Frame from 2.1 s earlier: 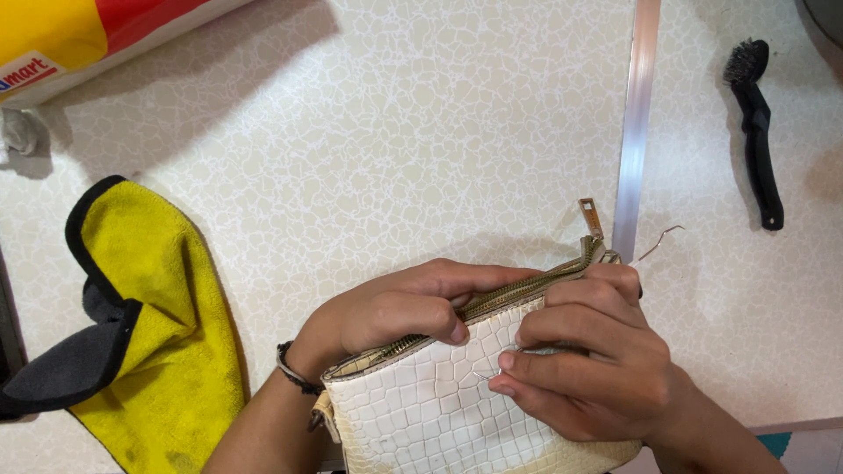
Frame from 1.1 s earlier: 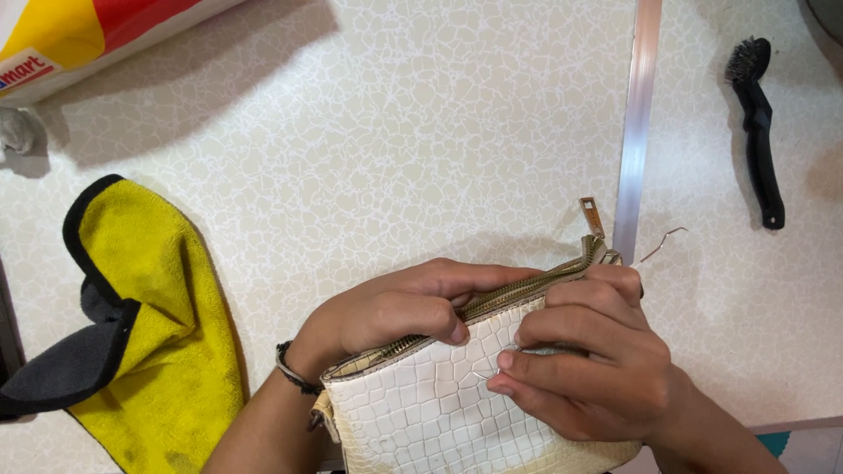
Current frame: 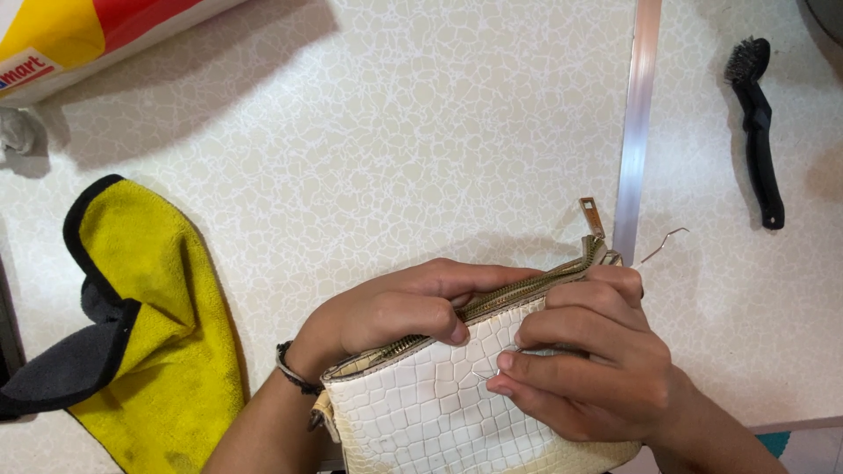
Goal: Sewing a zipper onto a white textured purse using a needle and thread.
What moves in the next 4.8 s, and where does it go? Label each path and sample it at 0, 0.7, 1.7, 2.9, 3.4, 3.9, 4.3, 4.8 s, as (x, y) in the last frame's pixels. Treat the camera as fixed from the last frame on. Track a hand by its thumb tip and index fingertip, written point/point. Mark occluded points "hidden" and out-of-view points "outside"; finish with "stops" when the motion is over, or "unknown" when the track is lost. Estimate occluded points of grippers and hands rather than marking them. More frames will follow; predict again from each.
thin double-ended metal pick tool: (577, 309) (578, 308) (578, 309) (578, 309) (578, 310) (578, 310) (611, 300) (593, 303)
right hand: (490, 375)/(509, 370) (490, 373)/(511, 366) (492, 374)/(510, 368) (489, 371)/(511, 366) (488, 373)/(509, 367) (491, 378)/(512, 371) (525, 327)/(516, 369) (506, 344)/(508, 370)

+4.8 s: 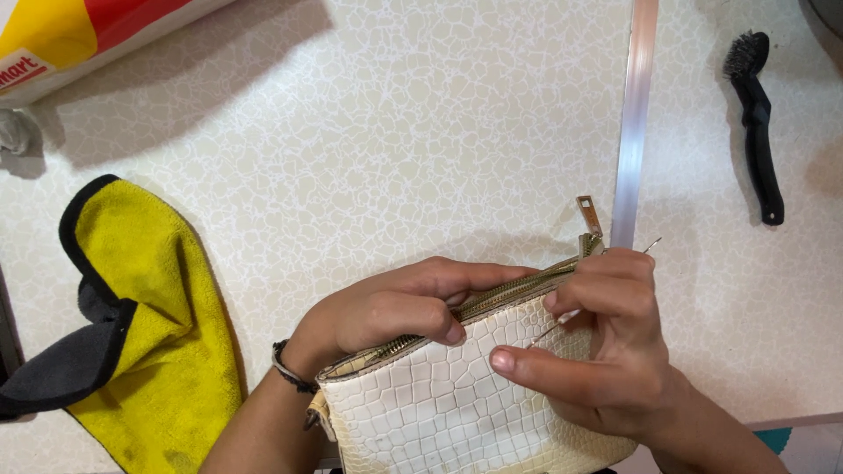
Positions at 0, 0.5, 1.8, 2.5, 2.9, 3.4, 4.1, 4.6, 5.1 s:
thin double-ended metal pick tool: (589, 300) (579, 339) (579, 310) stops
left hand: (458, 336)/(539, 281) (459, 334)/(534, 249) (462, 335)/(539, 262) stops
right hand: (502, 341)/(503, 368) (516, 373)/(502, 379) (493, 374)/(498, 369) (491, 370)/(501, 370) stops

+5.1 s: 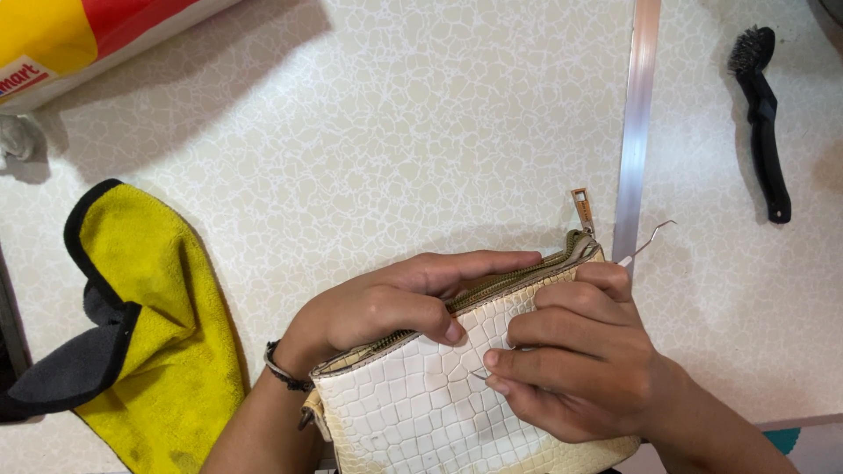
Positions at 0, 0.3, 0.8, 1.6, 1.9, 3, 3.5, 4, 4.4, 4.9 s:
right hand: (489, 369)/(496, 369) (489, 367)/(497, 370) (489, 345)/(496, 358) (499, 336)/(486, 360) stops

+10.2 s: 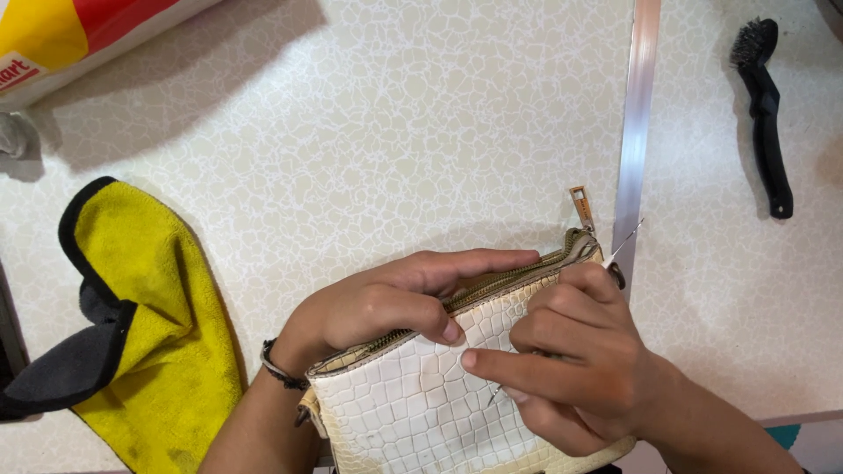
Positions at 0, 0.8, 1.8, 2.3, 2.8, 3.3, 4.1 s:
white and tan textured zipper purse: (469, 378) (500, 376) (506, 383) (517, 279) (515, 287) (490, 323) (510, 331)
thin double-ended metal pick tool: (566, 313) (794, 277) (793, 233) (726, 259) (630, 296) (648, 323) (588, 323)
left hand: (457, 335)/(536, 260) (453, 344)/(542, 256) (403, 346)/(526, 246) (410, 294)/(477, 150) (425, 298)/(471, 148) (437, 296)/(512, 199) (467, 307)/(506, 267)
right hand: (525, 360)/(470, 362) (781, 306)/(755, 309) (840, 200)/(805, 257) unknown

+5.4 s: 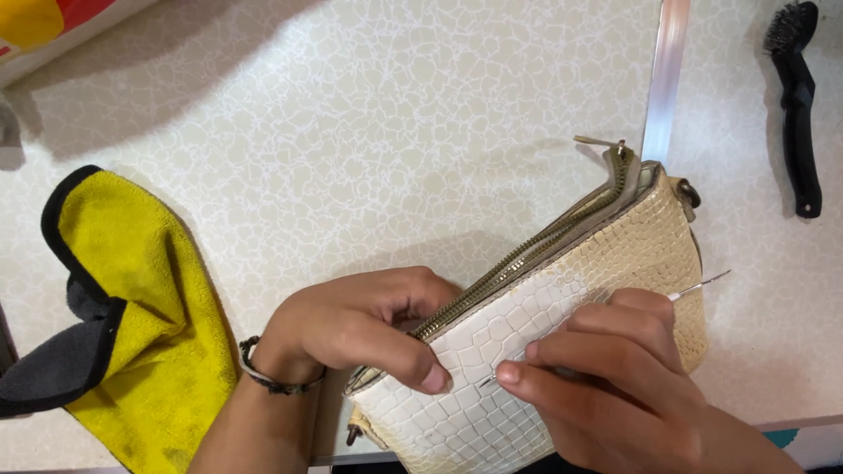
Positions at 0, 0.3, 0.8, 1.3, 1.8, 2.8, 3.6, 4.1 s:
thin double-ended metal pick tool: (606, 325) (623, 327) (624, 342) (618, 330) (620, 328) stops
left hand: (440, 384)/(423, 363) (455, 356)/(466, 366) (459, 357)/(439, 350) (459, 347)/(441, 348) stops
right hand: (520, 357)/(502, 366) (566, 343)/(537, 366) (589, 354)/(562, 416) (576, 354)/(566, 386) (574, 324)/(526, 345) (564, 322)/(522, 340) (549, 327)/(521, 344) (552, 328)/(522, 344)

